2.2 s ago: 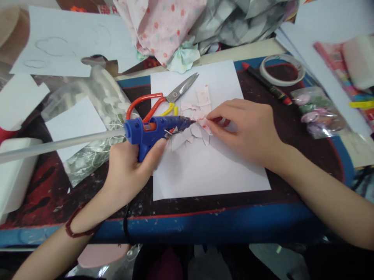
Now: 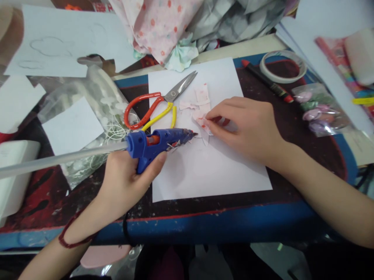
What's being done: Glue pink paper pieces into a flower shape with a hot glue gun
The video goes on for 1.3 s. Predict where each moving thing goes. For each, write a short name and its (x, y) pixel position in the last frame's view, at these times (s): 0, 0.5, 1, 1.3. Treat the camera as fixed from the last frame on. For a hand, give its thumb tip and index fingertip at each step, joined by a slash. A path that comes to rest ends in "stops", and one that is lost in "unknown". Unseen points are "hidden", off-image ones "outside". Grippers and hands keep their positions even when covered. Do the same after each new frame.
blue hot glue gun: (154, 144) (150, 136) stops
left hand: (160, 154)/(145, 184) (157, 148)/(141, 177) (158, 145)/(141, 173) (159, 145)/(142, 172)

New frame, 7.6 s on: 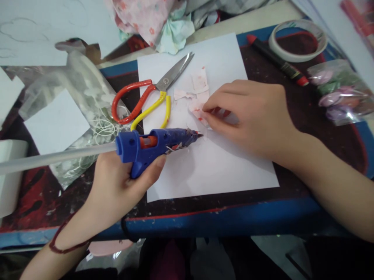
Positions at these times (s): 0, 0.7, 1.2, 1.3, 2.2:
blue hot glue gun: (151, 145) (153, 148) (154, 149) (154, 148) (158, 140)

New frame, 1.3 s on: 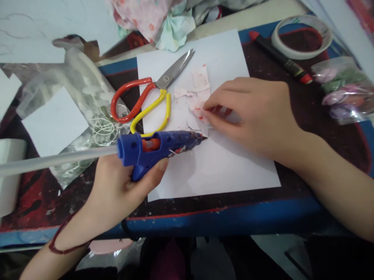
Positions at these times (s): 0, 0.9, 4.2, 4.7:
blue hot glue gun: (154, 148) (158, 139) hidden (122, 133)
pink dotted flower cutout with white backing: (199, 112) (199, 113) (197, 116) (193, 118)
left hand: (159, 159)/(142, 186) (165, 150)/(146, 178) unknown
right hand: (207, 111)/(207, 117) (208, 112)/(208, 117) (227, 109)/(197, 117) (222, 116)/(194, 124)

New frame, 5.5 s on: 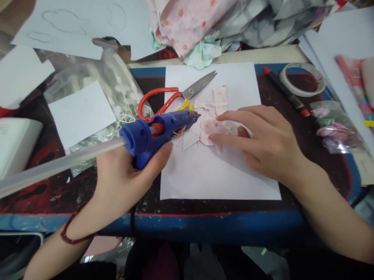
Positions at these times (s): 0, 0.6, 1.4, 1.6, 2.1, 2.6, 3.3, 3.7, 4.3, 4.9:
blue hot glue gun: (159, 132) (161, 133) (158, 131) (157, 131) (158, 131) (150, 128) (153, 127) (154, 129) (156, 131) (159, 133)
left hand: (167, 141)/(155, 155) (170, 142)/(150, 164) (164, 142)/(153, 154) (164, 142)/(150, 161) (164, 142)/(151, 162) (160, 141)/(151, 157) (161, 142)/(150, 159) (162, 141)/(154, 155) (165, 143)/(151, 164) (167, 144)/(155, 154)
right hand: (237, 132)/(214, 137) (230, 135)/(205, 134) (233, 138)/(206, 140) (234, 138)/(206, 139) (225, 142)/(213, 146) (230, 137)/(206, 136) (232, 136)/(208, 138) (233, 135)/(212, 137) (233, 139)/(211, 142) (235, 140)/(219, 146)

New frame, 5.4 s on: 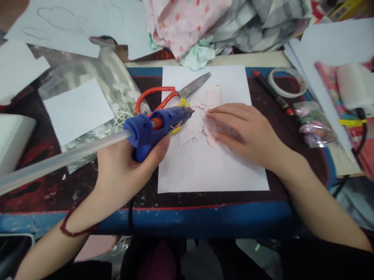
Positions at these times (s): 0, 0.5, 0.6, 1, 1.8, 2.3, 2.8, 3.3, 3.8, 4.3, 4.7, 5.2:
blue hot glue gun: (158, 126) (155, 122) (153, 120) (182, 140) (191, 161) stops
pink dotted flower cutout with white backing: (213, 133) (217, 141) (218, 142) (239, 130) (194, 80) (189, 100) (190, 101) (202, 95) (201, 97) (207, 98) (203, 100) (188, 90)
left hand: (163, 141)/(147, 158) (163, 136)/(149, 153) (161, 134)/(144, 154) (178, 153)/(166, 140) (172, 82)/(168, 88) (186, 101)/(175, 100) (146, 71)/(157, 113) (173, 92)/(174, 130) (189, 117)/(175, 123) (154, 82)/(166, 134) (185, 110)/(178, 134) (172, 106)/(171, 126)
right hand: (216, 134)/(206, 119) (209, 134)/(210, 127) (210, 131)/(213, 128) (248, 116)/(255, 113) (212, 26)/(221, 56) (186, 102)/(188, 107) (191, 106)/(191, 102) (219, 93)/(216, 100) (221, 99)/(213, 109) (226, 95)/(221, 107) (215, 101)/(214, 109) (194, 102)/(198, 110)

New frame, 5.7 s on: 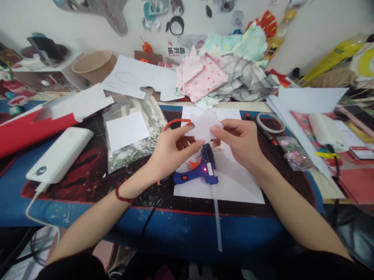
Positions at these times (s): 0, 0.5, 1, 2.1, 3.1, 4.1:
pink dotted flower cutout with white backing: (204, 125) (207, 138) (205, 131) (203, 131) (210, 142) (214, 135)
left hand: (207, 144)/(202, 142) (205, 143)/(198, 143) (202, 136)/(194, 139) (198, 146)/(198, 153) (204, 138)/(199, 143) (199, 139)/(210, 128)
right hand: (212, 129)/(212, 137) (211, 132)/(210, 136) (205, 138)/(207, 141) (218, 140)/(203, 146) (214, 137)/(213, 138) (208, 141)/(214, 150)

